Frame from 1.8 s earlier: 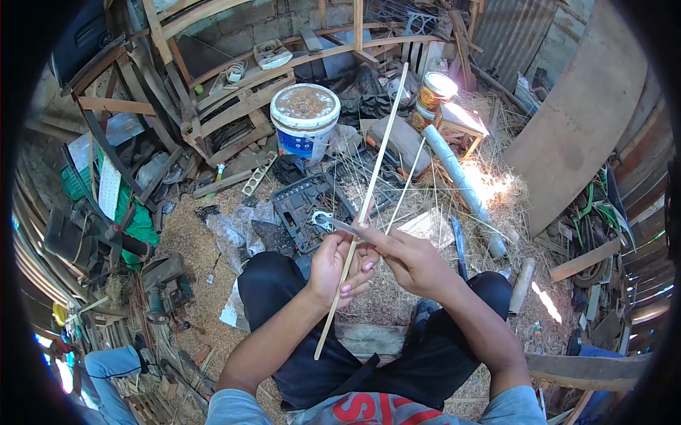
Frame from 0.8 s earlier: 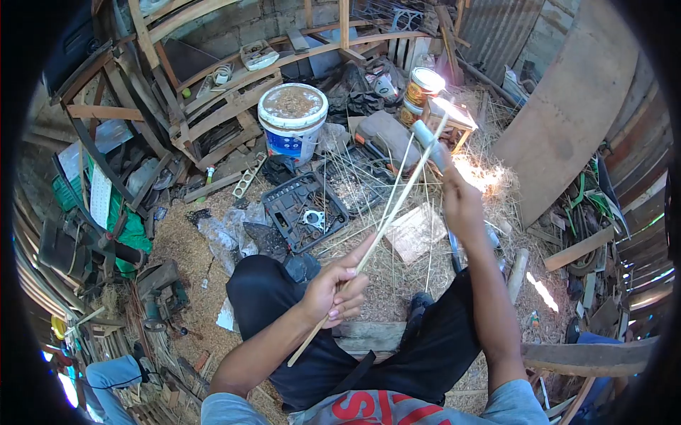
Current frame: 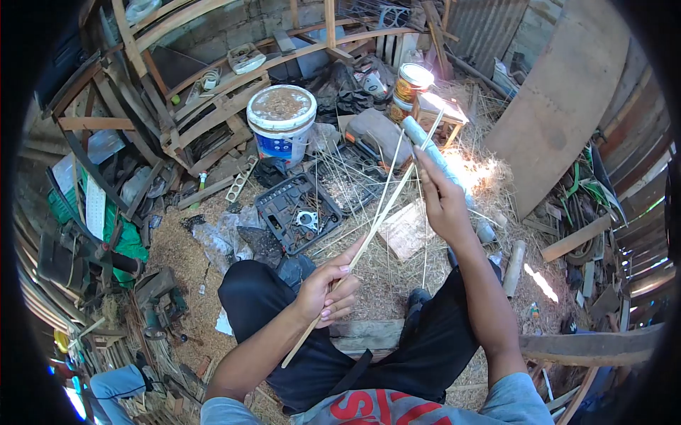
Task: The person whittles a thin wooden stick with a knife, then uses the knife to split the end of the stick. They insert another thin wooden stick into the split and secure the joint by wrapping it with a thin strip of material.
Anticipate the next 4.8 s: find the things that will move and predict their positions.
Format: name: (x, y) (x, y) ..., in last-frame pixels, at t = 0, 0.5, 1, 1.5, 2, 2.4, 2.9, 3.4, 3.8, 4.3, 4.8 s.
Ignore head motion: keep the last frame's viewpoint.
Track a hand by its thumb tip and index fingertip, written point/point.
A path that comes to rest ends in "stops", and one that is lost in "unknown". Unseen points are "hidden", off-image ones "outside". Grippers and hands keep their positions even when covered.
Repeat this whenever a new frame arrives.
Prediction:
thin wooden stick: (369, 238) (381, 236) (379, 189) (346, 202) (354, 176) (353, 179) (362, 177) (361, 179) (361, 178) (361, 183) (367, 193)
knife: (419, 161) (435, 173) (386, 214) (391, 183) (363, 165) (363, 167) (373, 167) (374, 169) (373, 168) (372, 166) (374, 173)
left hand: (346, 270)/(365, 238) (355, 269)/(380, 243) (352, 133)/(369, 114) (322, 160)/(336, 146) (355, 193)/(357, 162) (355, 194)/(355, 161) (363, 193)/(363, 162) (362, 193)/(364, 164) (363, 194)/(364, 164) (361, 193)/(362, 167) (367, 200)/(369, 178)
right hand: (422, 177)/(420, 146) (415, 181)/(406, 185) (383, 226)/(381, 217) (400, 200)/(391, 188) (377, 190)/(344, 159) (382, 194)/(347, 162) (393, 190)/(356, 162) (394, 192)/(357, 164) (394, 194)/(357, 163) (387, 198)/(359, 167) (391, 207)/(360, 176)

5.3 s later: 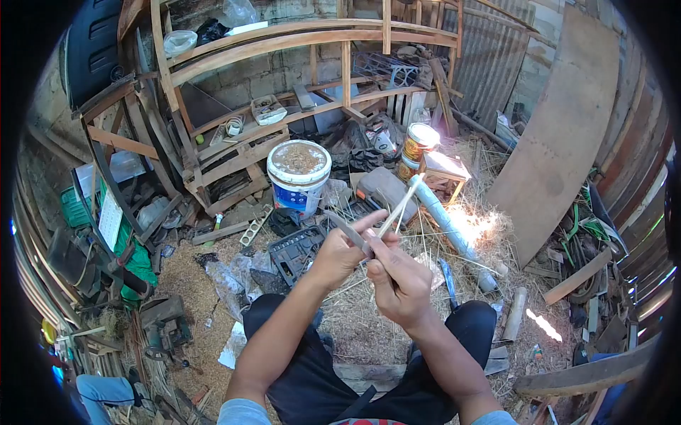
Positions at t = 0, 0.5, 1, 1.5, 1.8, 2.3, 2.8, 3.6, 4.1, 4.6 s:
thin wooden stick: (392, 218) (346, 197) (342, 196) (345, 201) (346, 196) (350, 195) (412, 187) (425, 190) (434, 186) (431, 192)
knife: (360, 242) (314, 294) (314, 287) (317, 285) (318, 275) (331, 249) (372, 224) (415, 196) (442, 171) (457, 169)
left hand: (378, 238)/(386, 217) (341, 205)/(365, 207) (336, 206)/(361, 206) (340, 211)/(361, 208) (340, 209)/(359, 202) (340, 215)/(362, 207) (376, 241)/(381, 254) (375, 256)/(379, 270) (363, 254)/(367, 268) (349, 246)/(348, 261)
right hand: (369, 263)/(369, 235) (332, 304)/(321, 277) (334, 298)/(324, 269) (343, 297)/(325, 273) (347, 288)/(334, 263) (356, 271)/(346, 248) (390, 251)/(384, 224) (422, 222)/(421, 199) (450, 196)/(447, 175) (466, 192)/(464, 173)

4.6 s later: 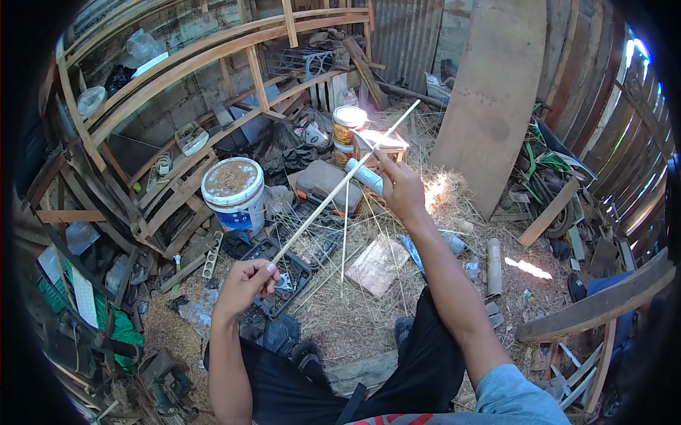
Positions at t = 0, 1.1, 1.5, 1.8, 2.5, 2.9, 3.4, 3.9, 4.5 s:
thin wooden stick: (344, 183) (245, 157) (332, 145) (343, 140) (362, 142) (321, 111) (377, 141) (352, 137) (248, 225)
knife: (370, 149) (351, 192) (338, 189) (351, 183) (354, 189) (373, 184) (382, 174) (367, 184) (314, 243)
left hand: (273, 266)/(278, 280) (257, 239)/(268, 240) (325, 239)/(335, 240) (331, 235)/(346, 236) (324, 225)/(342, 225) (299, 218)/(309, 210) (324, 239)/(325, 230) (317, 242)/(317, 235) (216, 219)/(217, 210)
right hand: (387, 170)/(379, 151) (349, 190)/(344, 199) (324, 205)/(325, 210) (340, 200)/(338, 208) (343, 196)/(342, 201) (358, 184)/(359, 185) (367, 175)/(362, 174) (348, 195)/(347, 189) (321, 255)/(313, 248)

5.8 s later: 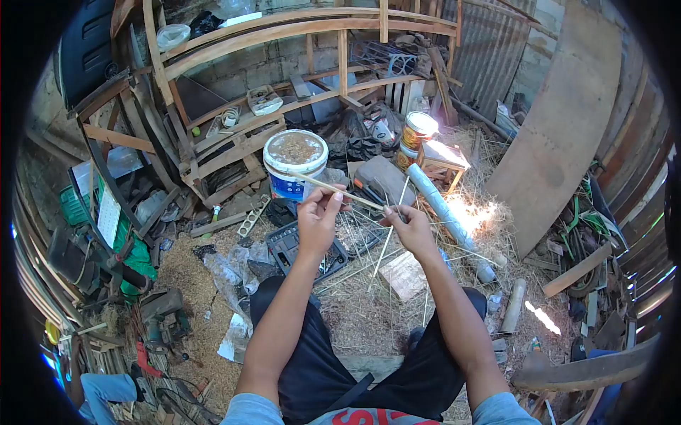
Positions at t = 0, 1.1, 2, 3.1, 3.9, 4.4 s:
thin wooden stick: (346, 194) (366, 188) (392, 193) (408, 225) (383, 183) (404, 208)
knife: (392, 209) (358, 207) (417, 177) (484, 187) (369, 209) (437, 173)
left hand: (337, 194)/(344, 189) (351, 210)/(361, 201) (367, 224)/(377, 206) (341, 268)/(357, 252) (361, 218)/(373, 204) (366, 246)/(380, 231)
right hand: (387, 211)/(385, 214) (374, 229)/(363, 204) (425, 197)/(421, 178) (481, 194)/(484, 186) (390, 237)/(377, 211) (447, 196)/(444, 174)

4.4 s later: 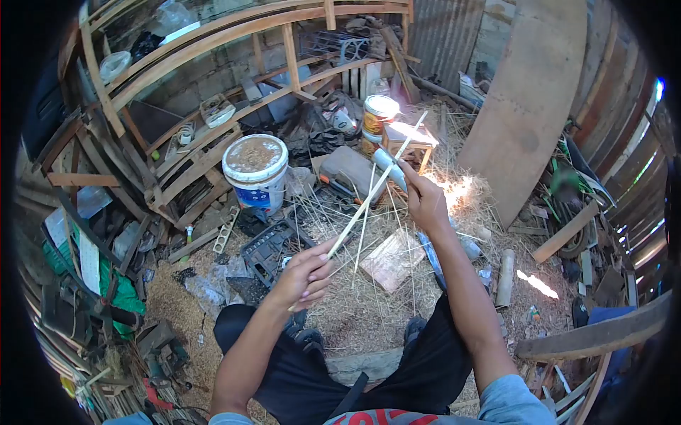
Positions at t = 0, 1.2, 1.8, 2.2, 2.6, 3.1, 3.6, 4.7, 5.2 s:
thin wooden stick: (362, 208) (291, 194) (332, 196) (347, 209) (357, 235) (292, 215) (329, 201) (300, 217) (337, 188)
knife: (396, 161) (351, 198) (318, 221) (355, 187) (424, 160) (345, 209) (304, 240) (481, 174) (309, 226)
left hand: (325, 257)/(340, 237) (274, 242)/(288, 223) (313, 243)/(321, 225) (322, 261)/(332, 238) (309, 293)/(321, 274) (269, 275)/(282, 249) (300, 264)/(312, 247) (246, 294)/(264, 273) (309, 237)/(320, 226)
right hand: (410, 185)/(403, 162) (363, 217)/(354, 194) (348, 242)/(324, 220) (373, 210)/(361, 185) (424, 174)/(422, 154) (353, 227)/(348, 200) (334, 257)/(309, 236) (479, 175)/(479, 172) (336, 250)/(318, 225)

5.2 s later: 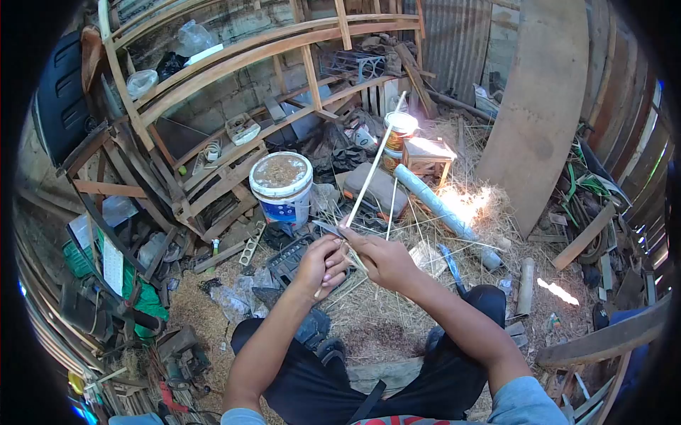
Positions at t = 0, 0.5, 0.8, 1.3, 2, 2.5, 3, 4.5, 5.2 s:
thin wooden stick: (361, 197) (361, 208) (380, 220) (357, 208) (366, 229) (354, 214) (369, 233) (328, 188) (319, 186)
knife: (335, 231) (354, 219) (422, 174) (329, 245) (451, 185) (327, 259) (382, 197) (367, 235) (362, 220)
left hand: (336, 241)/(346, 232) (333, 255)/(346, 233) (342, 274)/(358, 252) (328, 259)/(338, 237) (333, 278)/(349, 258) (326, 262)/(332, 260) (344, 278)/(357, 257) (321, 239)/(328, 216) (315, 239)/(318, 216)
right hand: (360, 253)/(344, 229) (376, 240)/(358, 219) (426, 199)/(422, 181) (362, 262)/(340, 242) (446, 187)/(451, 174) (354, 277)/(334, 255) (399, 221)/(387, 196) (388, 247)/(372, 234) (370, 226)/(356, 228)

